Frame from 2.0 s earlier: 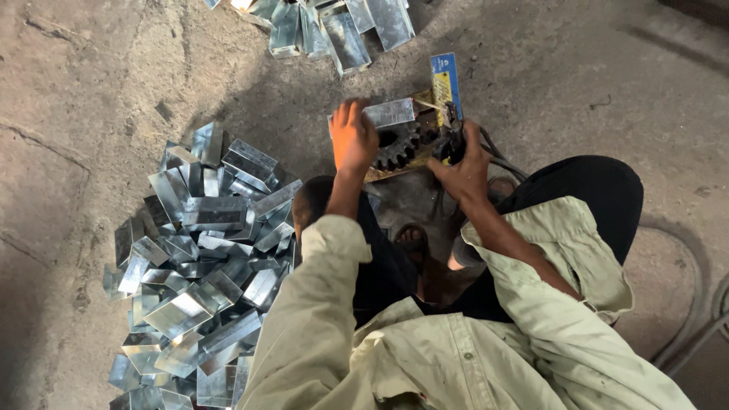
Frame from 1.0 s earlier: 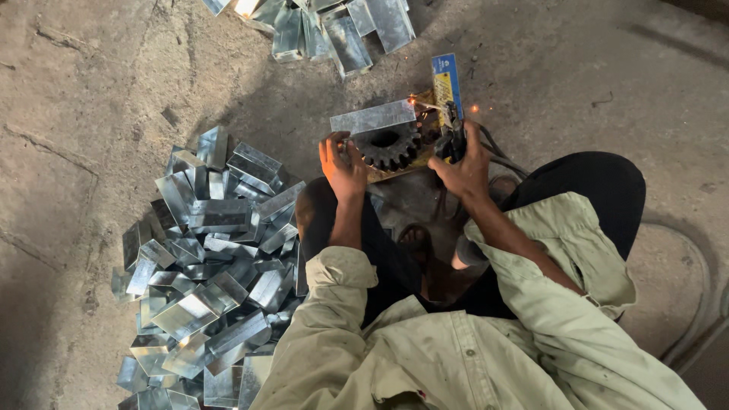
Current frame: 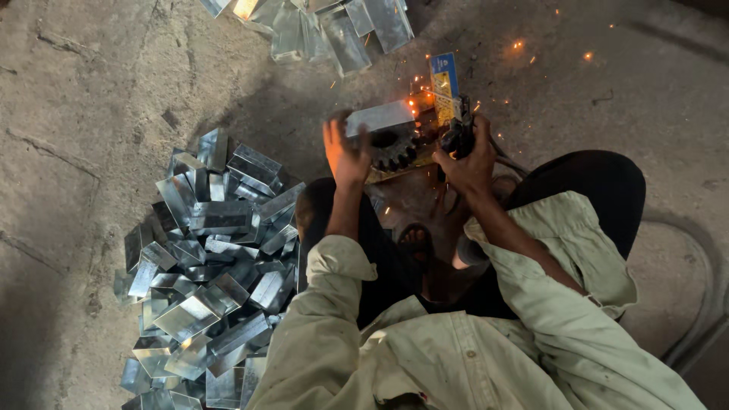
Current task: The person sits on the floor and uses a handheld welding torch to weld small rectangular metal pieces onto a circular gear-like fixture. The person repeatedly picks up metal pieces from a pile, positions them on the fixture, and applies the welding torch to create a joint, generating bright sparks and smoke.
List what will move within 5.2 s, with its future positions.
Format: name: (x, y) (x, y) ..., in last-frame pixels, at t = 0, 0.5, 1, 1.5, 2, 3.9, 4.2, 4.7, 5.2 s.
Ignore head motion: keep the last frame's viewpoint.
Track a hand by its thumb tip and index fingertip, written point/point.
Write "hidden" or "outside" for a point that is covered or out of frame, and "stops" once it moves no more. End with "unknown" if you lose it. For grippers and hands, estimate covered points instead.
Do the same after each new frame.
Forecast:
shiny rectangular metal piece: (376, 118) (357, 95) (369, 102) (373, 101) (373, 101) hidden hidden hidden hidden
left hand: (365, 127)/(350, 110) (364, 90)/(346, 92) (366, 102)/(364, 109) (350, 140)/(356, 145) (349, 142)/(355, 145) unknown
right hand: (437, 149)/(467, 115) (439, 146)/(472, 112) (431, 149)/(455, 114) (434, 149)/(464, 113) (431, 151)/(456, 116) (446, 143)/(478, 105) (444, 150)/(471, 116) (437, 143)/(464, 109) (435, 145)/(464, 113)

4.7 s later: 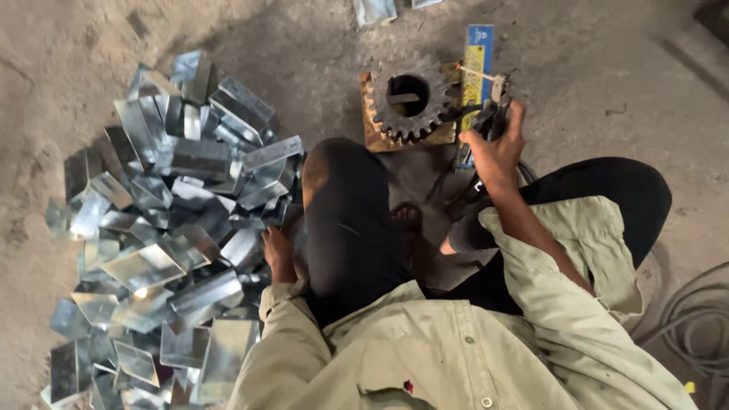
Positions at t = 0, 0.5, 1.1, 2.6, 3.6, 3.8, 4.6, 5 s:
shiny rectangular metal piece: hidden hidden (277, 111) (403, 79) (406, 85) stops
left hand: (285, 225)/(276, 223) (294, 240)/(273, 225) (284, 139)/(266, 110) (387, 108)/(380, 77) (388, 112)/(376, 72) (383, 116)/(370, 84) (374, 106)/(363, 85) (376, 105)/(365, 84)
right hand: (467, 132)/(503, 102) (464, 134)/(502, 106) (460, 133)/(499, 105) (452, 134)/(487, 100) (455, 139)/(493, 110) (454, 139)/(493, 107) (457, 137)/(496, 105) (455, 139)/(491, 109)

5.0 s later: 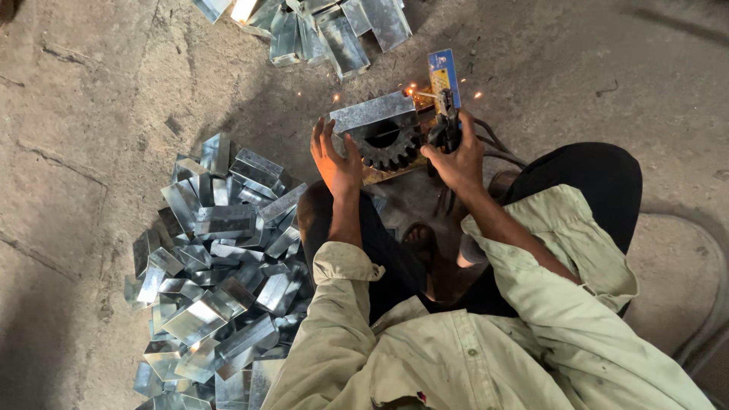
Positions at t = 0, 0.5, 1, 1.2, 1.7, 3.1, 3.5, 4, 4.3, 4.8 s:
black welding electrode holder: (448, 128) (447, 126) (450, 125) (449, 125) (447, 127) (448, 126) (449, 127) (458, 125) (462, 126) (458, 121)
shiny rectangular metal piece: (371, 112) (369, 112) (371, 112) (372, 110) (371, 111) (372, 110) (372, 112) (370, 112) (369, 109) (357, 84)
left hand: (347, 136)/(332, 121) (346, 136)/(332, 120) (346, 134)/(329, 119) (347, 135)/(330, 120) (346, 136)/(331, 121) (346, 135)/(331, 120) (345, 135)/(329, 118) (373, 118)/(343, 83) (368, 122)/(359, 95) (364, 107)/(353, 92)
right hand: (427, 147)/(452, 112) (433, 150)/(453, 114) (427, 145)/(454, 107) (425, 146)/(453, 108) (425, 146)/(453, 108) (425, 146)/(453, 109) (427, 148)/(455, 112) (434, 138)/(469, 106) (435, 140)/(470, 109) (435, 131)/(470, 100)

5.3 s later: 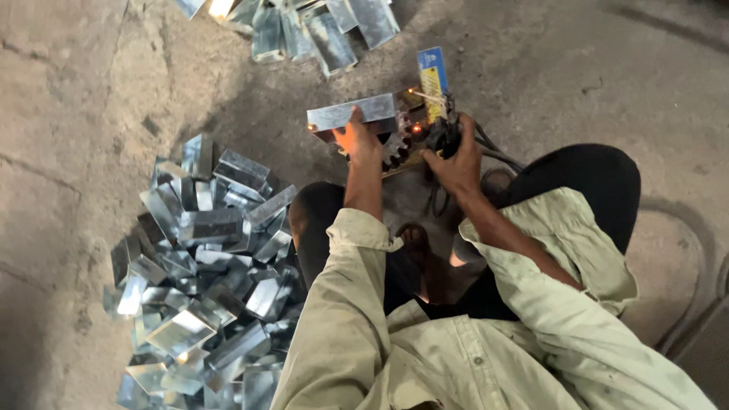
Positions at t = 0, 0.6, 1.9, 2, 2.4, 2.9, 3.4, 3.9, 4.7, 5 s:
black welding electrode holder: (445, 133) (441, 139) (442, 147) (441, 148) (446, 142) (454, 137) (451, 137) (443, 137) stops
shiny rectangular metal piece: (352, 116) (360, 114) (356, 124) (356, 124) (356, 124) (361, 118) (360, 108) (364, 122) (364, 132) (366, 135)
left hand: (357, 109)/(341, 109) (367, 118)/(352, 116) (345, 160)/(344, 160) (345, 160)/(344, 159) (348, 159)/(343, 158) (352, 114)/(353, 111) (358, 112)/(365, 101) (364, 113)/(371, 103) (340, 144)/(335, 134) (339, 145)/(334, 133)
right hand: (424, 151)/(454, 117) (418, 156)/(444, 120) (423, 170)/(444, 133) (422, 170)/(443, 134) (430, 162)/(450, 130) (433, 152)/(459, 122) (431, 151)/(459, 119) (424, 155)/(450, 118) (427, 158)/(449, 123) (424, 162)/(447, 125)

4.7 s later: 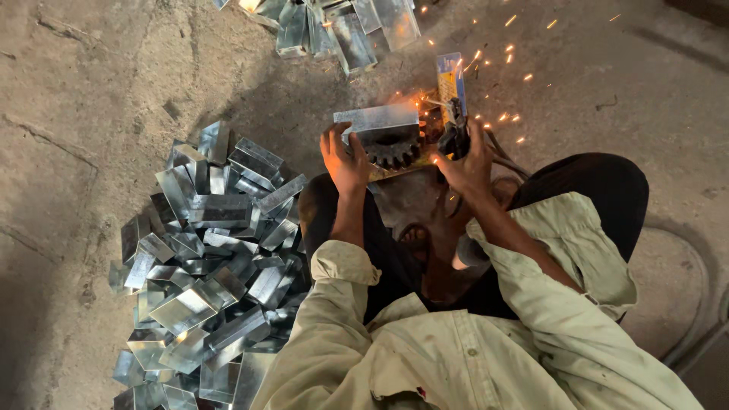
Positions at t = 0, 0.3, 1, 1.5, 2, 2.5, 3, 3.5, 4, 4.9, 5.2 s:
black welding electrode holder: (454, 134) (455, 136) (494, 122) (491, 120) (453, 122) (450, 123) (451, 126) (445, 128) (448, 129) (491, 98) (490, 96)
shiny rectangular metal piece: (376, 122) (378, 125) (379, 117) (387, 116) (366, 98) (371, 98) (371, 98) (371, 98) (371, 98) (366, 86) hidden
left hand: (352, 134)/(347, 124) (351, 135)/(346, 124) (352, 128)/(345, 114) (389, 127)/(377, 98) (363, 99)/(356, 100) (362, 133)/(359, 133) (357, 148)/(355, 147) (355, 149)/(355, 148) (356, 147)/(355, 149) (359, 64)/(368, 67) outside
right hand: (436, 153)/(459, 119) (433, 157)/(458, 121) (477, 128)/(500, 104) (465, 129)/(500, 112) (433, 153)/(467, 103) (430, 156)/(460, 106) (432, 152)/(465, 110) (430, 162)/(457, 114) (433, 162)/(457, 115) (467, 125)/(508, 94) (468, 121)/(513, 88)

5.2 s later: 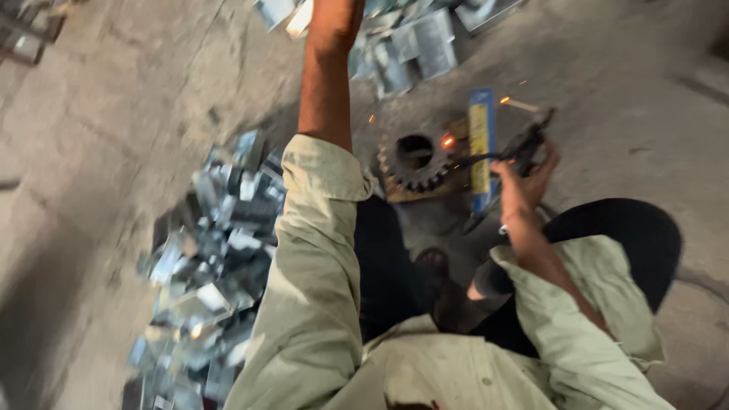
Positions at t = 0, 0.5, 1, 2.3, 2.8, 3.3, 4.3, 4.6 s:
black welding electrode holder: (523, 145) (507, 163) (504, 182) (485, 168) (478, 171) stops
left hand: (373, 27)/(368, 25) (309, 253)/(288, 243) (322, 295)/(311, 286) (395, 143)/(403, 120) (405, 179)/(406, 155) (404, 176)/(403, 148) stops
right hand: (498, 166)/(548, 141) (484, 182)/(523, 152) (508, 180)/(510, 168) (461, 187)/(502, 156) (454, 192)/(490, 156) stops

